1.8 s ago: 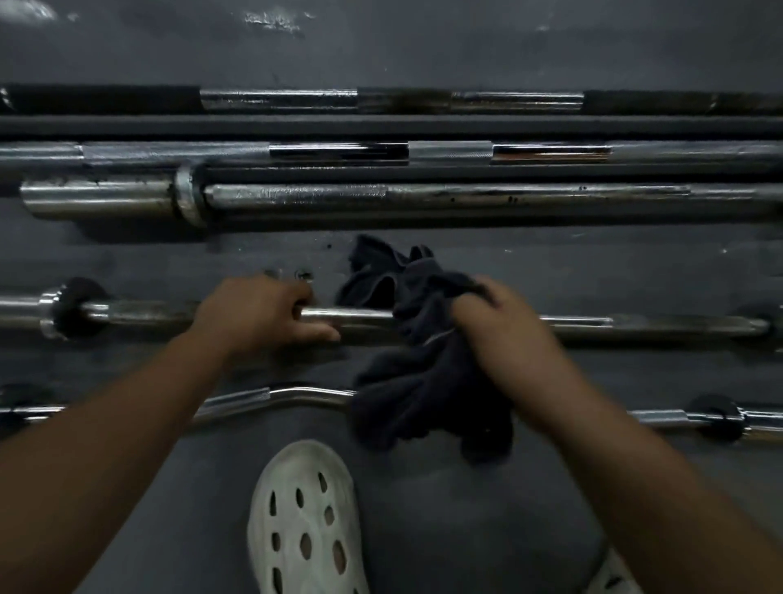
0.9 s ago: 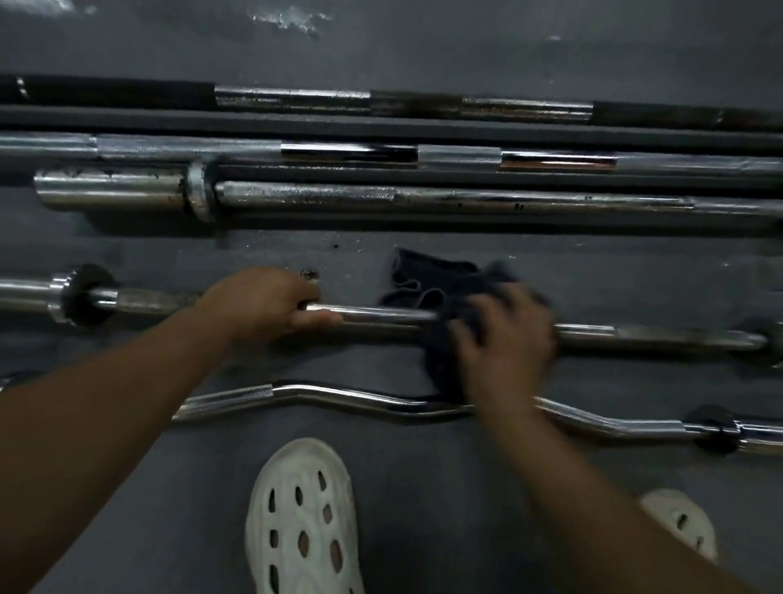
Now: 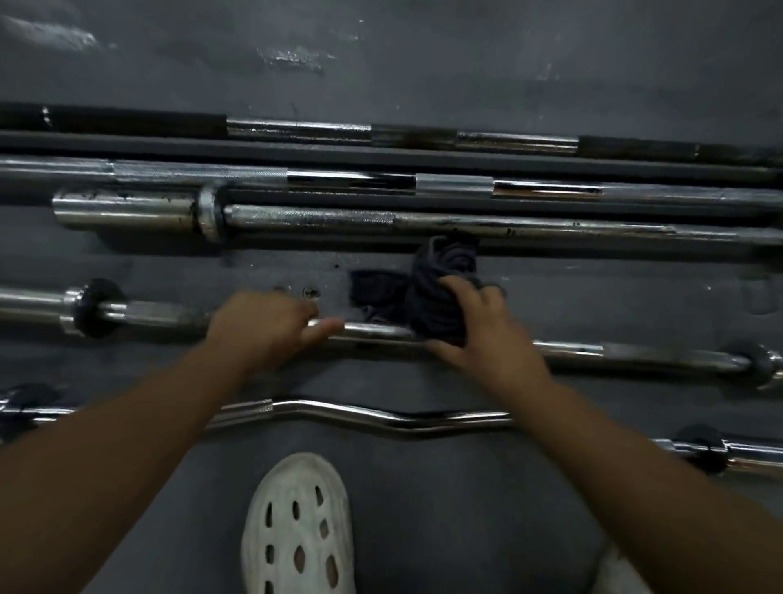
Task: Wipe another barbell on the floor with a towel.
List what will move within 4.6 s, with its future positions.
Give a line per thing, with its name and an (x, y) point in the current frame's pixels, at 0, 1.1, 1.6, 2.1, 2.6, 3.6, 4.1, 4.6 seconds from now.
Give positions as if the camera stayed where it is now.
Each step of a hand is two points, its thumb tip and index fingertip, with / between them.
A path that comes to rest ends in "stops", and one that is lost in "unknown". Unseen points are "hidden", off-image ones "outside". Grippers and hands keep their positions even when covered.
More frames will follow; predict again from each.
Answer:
dark navy towel: (431, 291) (394, 318) (366, 313) (396, 321) (404, 317) (417, 322) stops
short straight chrome barbell: (428, 338) (457, 340) (456, 341) (470, 338) (467, 342) (472, 338) (465, 338) (461, 339)
left hand: (344, 319)/(310, 318) (338, 290)/(300, 319) (339, 285)/(308, 316) (337, 305)/(300, 331) (345, 296)/(316, 326) (344, 294)/(311, 311) (349, 323)/(314, 343) (324, 310)/(295, 327)
right hand: (427, 342)/(444, 281) (399, 386)/(418, 347) (361, 389)/(376, 296) (427, 402)/(432, 323) (381, 401)/(405, 324) (412, 402)/(426, 322) (439, 397)/(449, 319) (440, 397)/(444, 322)

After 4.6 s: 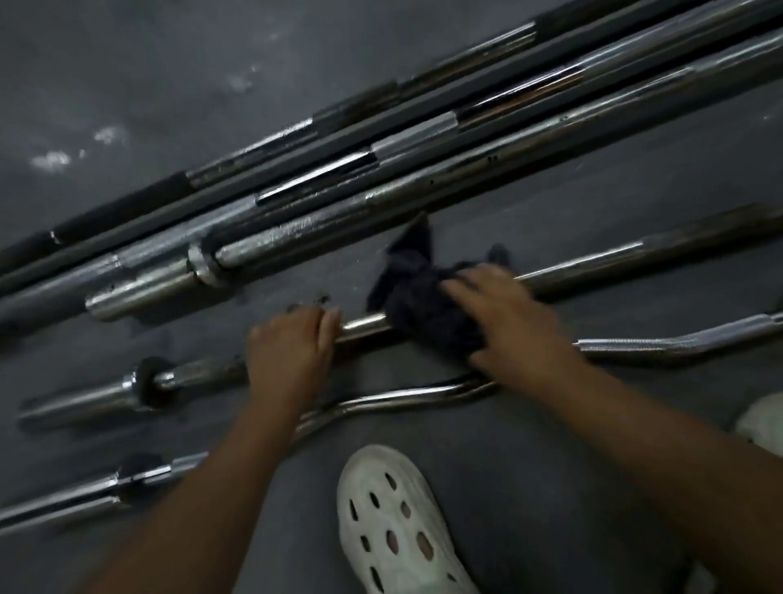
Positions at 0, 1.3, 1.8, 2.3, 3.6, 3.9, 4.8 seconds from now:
dark navy towel: (431, 294) (398, 298) (403, 303) (390, 304) outside (282, 398) (270, 341)
short straight chrome barbell: (471, 293) (441, 299) (437, 302) (446, 312) (454, 327) (454, 327) (450, 293)
left hand: (334, 313)/(318, 337) (339, 280)/(322, 315) (353, 314)/(336, 340) (337, 288)/(333, 310) outside (134, 478)/(141, 422) (236, 368)/(235, 348)
right hand: (476, 356)/(452, 281) (419, 361)/(387, 293) (460, 358)/(418, 292) (393, 371)/(374, 306) outside/(33, 582) (280, 440)/(335, 355) (270, 366)/(282, 318)

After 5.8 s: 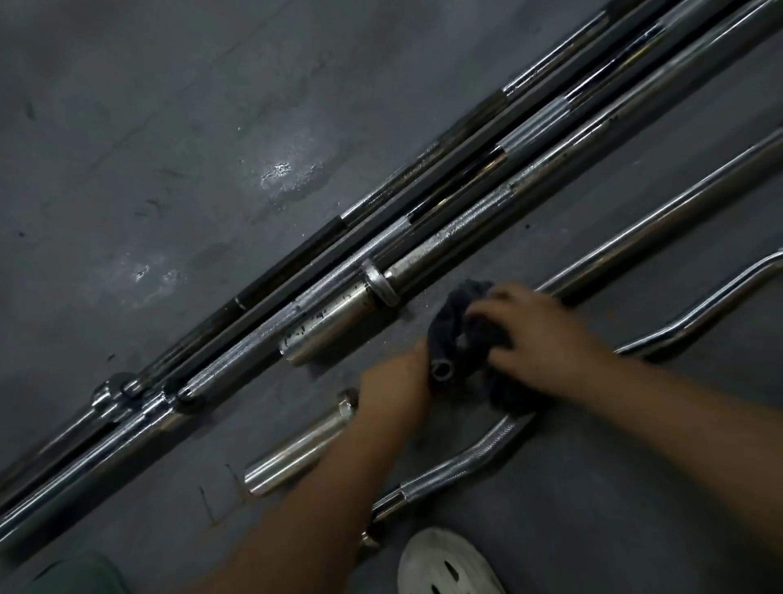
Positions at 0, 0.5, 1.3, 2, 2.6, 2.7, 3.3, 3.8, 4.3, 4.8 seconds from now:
dark navy towel: (475, 343) (512, 303) (473, 341) (457, 334) (450, 337) (416, 357) (524, 305) (448, 366) (443, 359) (457, 363)
short straight chrome barbell: (661, 217) (646, 229) (628, 238) (599, 276) (587, 270) (588, 263) (604, 268) (598, 260) (580, 255) (589, 288)
left hand: (432, 376)/(426, 354) (447, 377)/(430, 365) (360, 385)/(350, 372) (350, 400)/(345, 385) (334, 383)/(337, 386) (332, 374)/(335, 377) (369, 402)/(361, 390) (351, 382)/(351, 388) (332, 371)/(326, 366) (340, 425)/(342, 419)
right hand: (485, 349)/(462, 301) (542, 276)/(558, 241) (515, 307)/(516, 285) (446, 405)/(423, 359) (438, 396)/(405, 365) (402, 419)/(370, 383) (550, 330)/(530, 290) (480, 379)/(478, 357) (477, 333)/(477, 308) (485, 330)/(491, 304)

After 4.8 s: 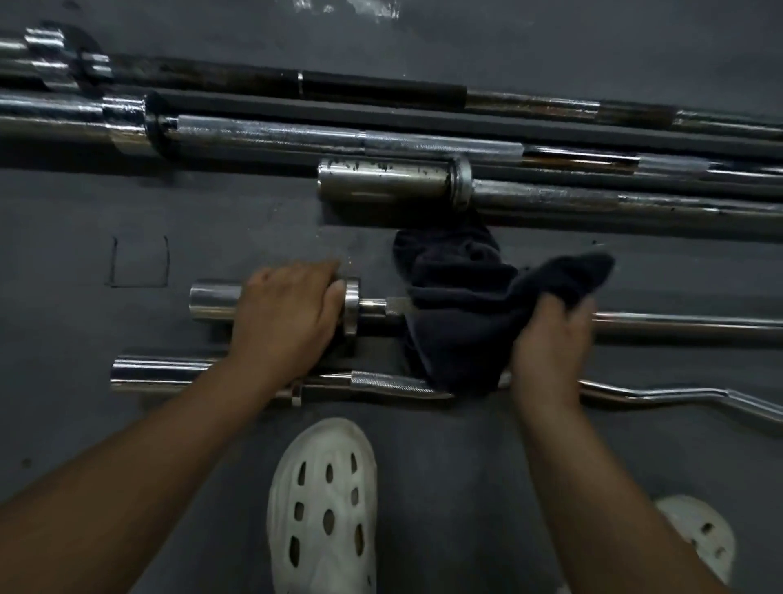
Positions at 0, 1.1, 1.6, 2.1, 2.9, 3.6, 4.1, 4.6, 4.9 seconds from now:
dark navy towel: (477, 306) (433, 275) (443, 281) (461, 277) (465, 296) (431, 308) (544, 297) (553, 299) (559, 309)
short straight chrome barbell: (655, 325) (667, 320) (677, 341) (680, 324) (688, 303) (692, 348) (688, 311) (682, 297) (697, 351)
left hand: (339, 283)/(333, 280) (319, 280)/(313, 266) (401, 331)/(390, 294) (405, 337)/(406, 274) (415, 289)/(407, 266) (420, 387)/(398, 332) (437, 346)/(428, 271) (450, 323)/(434, 251) (436, 365)/(425, 318)
right hand: (536, 297)/(545, 280) (383, 346)/(400, 298) (430, 376)/(425, 324) (453, 347)/(450, 295) (434, 321)/(440, 290) (476, 349)/(488, 327) (573, 284)/(590, 278) (577, 291)/(604, 254) (614, 275)/(611, 266)

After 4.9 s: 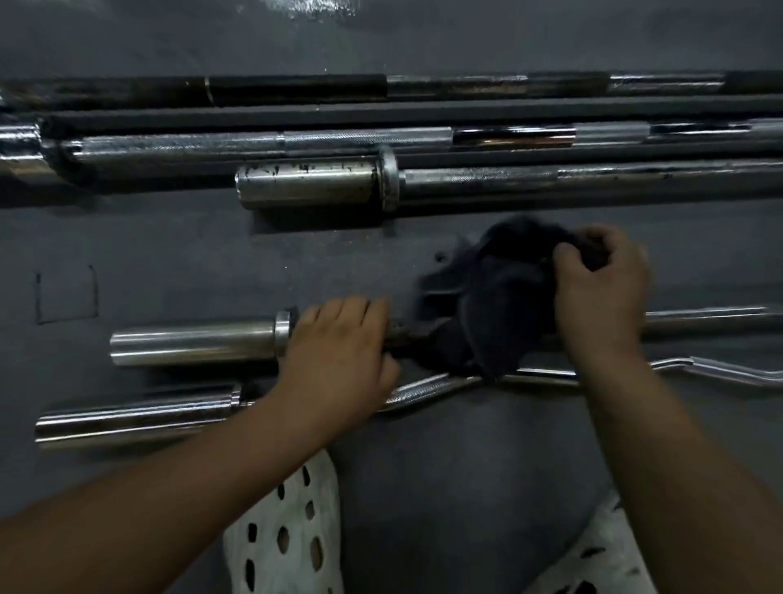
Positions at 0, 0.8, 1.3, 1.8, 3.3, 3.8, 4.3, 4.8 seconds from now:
dark navy towel: (502, 294) (491, 328) (434, 290) (464, 332) (744, 461) (608, 335) (670, 324) (675, 309)
short straight chrome barbell: (636, 323) (643, 347) (633, 316) (643, 332) outside (681, 333) (654, 312) (643, 291)
left hand: (379, 366)/(368, 319) (397, 407)/(386, 333) (412, 354)/(383, 275) (411, 383)/(381, 306) (634, 477)/(611, 401) (564, 381)/(541, 307) (574, 333)/(531, 273) (590, 322)/(581, 259)
right hand: (549, 253)/(550, 243) (483, 349)/(508, 316) (426, 327)/(440, 314) (451, 380)/(472, 335) outside (597, 385)/(591, 309) (689, 349)/(693, 299) (707, 321)/(707, 274)

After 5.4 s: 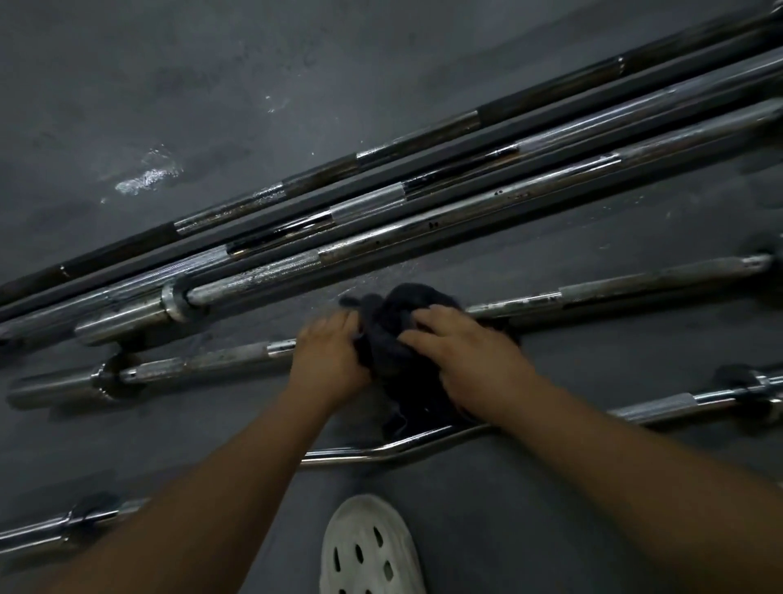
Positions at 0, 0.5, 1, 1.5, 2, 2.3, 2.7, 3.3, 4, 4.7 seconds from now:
dark navy towel: (406, 343) (431, 370) (455, 387) (662, 503) (780, 339) (550, 309) (614, 264) (636, 288) (555, 331) (546, 311)
short straight chrome barbell: (422, 321) (425, 361) (434, 395) (434, 395) (411, 389) (398, 349) (397, 309) (404, 331) (408, 365) (399, 344)
left hand: (372, 356)/(356, 336) (377, 416)/(369, 349) (422, 479)/(396, 367) (558, 465)/(595, 410) (552, 413)/(512, 350) (535, 348)/(496, 302) (519, 324)/(483, 284) (527, 361)/(493, 297) (508, 369)/(480, 339) (473, 339)/(447, 331)
right hand: (447, 364)/(403, 333) (500, 362)/(463, 322) (475, 394)/(450, 357) outside/(656, 480) (772, 338)/outside (573, 358)/(568, 315) (622, 300)/(628, 235) (680, 283)/(675, 243) (592, 359)/(575, 305) (536, 348)/(526, 306)

